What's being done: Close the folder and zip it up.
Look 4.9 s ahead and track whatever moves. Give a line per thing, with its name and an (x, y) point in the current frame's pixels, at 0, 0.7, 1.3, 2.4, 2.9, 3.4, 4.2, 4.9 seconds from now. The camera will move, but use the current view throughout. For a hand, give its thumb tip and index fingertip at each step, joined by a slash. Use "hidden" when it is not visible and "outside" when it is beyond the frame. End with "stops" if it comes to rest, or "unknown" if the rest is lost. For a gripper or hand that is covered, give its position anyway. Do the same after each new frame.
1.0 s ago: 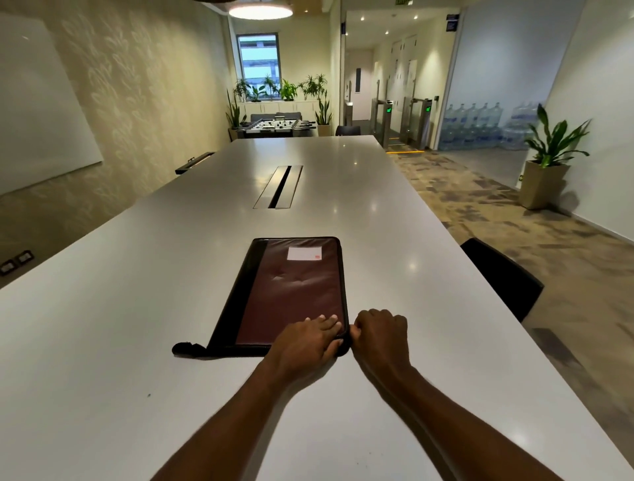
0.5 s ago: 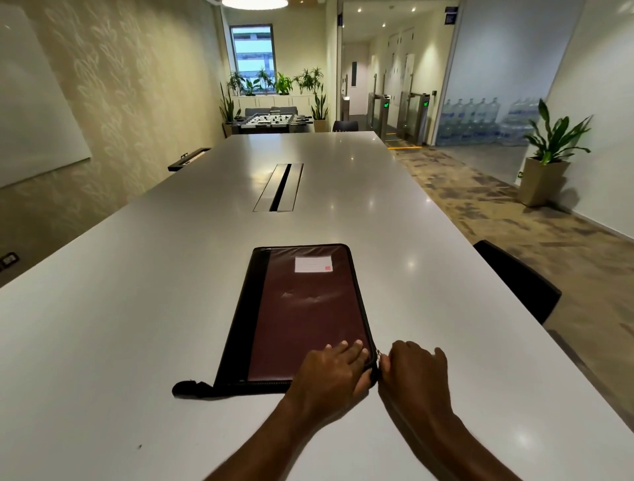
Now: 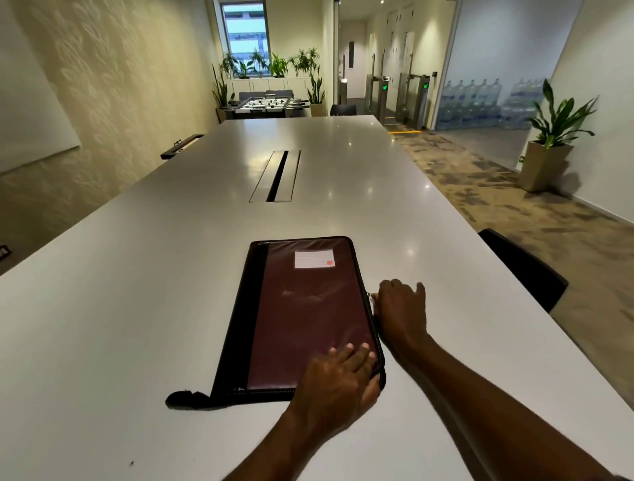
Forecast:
maroon zip folder with black trim: (302, 312) (308, 307) (310, 306) (310, 300) (313, 298) (307, 301) (294, 314) (207, 287)
left hand: (377, 380)/(374, 362) (370, 264)/(363, 261) (364, 256)/(361, 254) (354, 233)/(355, 233) (316, 232)/(316, 232) (257, 238)/(256, 241) (234, 330)/(228, 347) (146, 311)/(135, 328)
right hand: (378, 297)/(383, 299) (358, 293)/(382, 312) (355, 303)/(371, 312) (357, 308)/(372, 312) (359, 308)/(372, 312) (359, 308)/(373, 313) (359, 344)/(356, 350) (266, 307)/(267, 313)

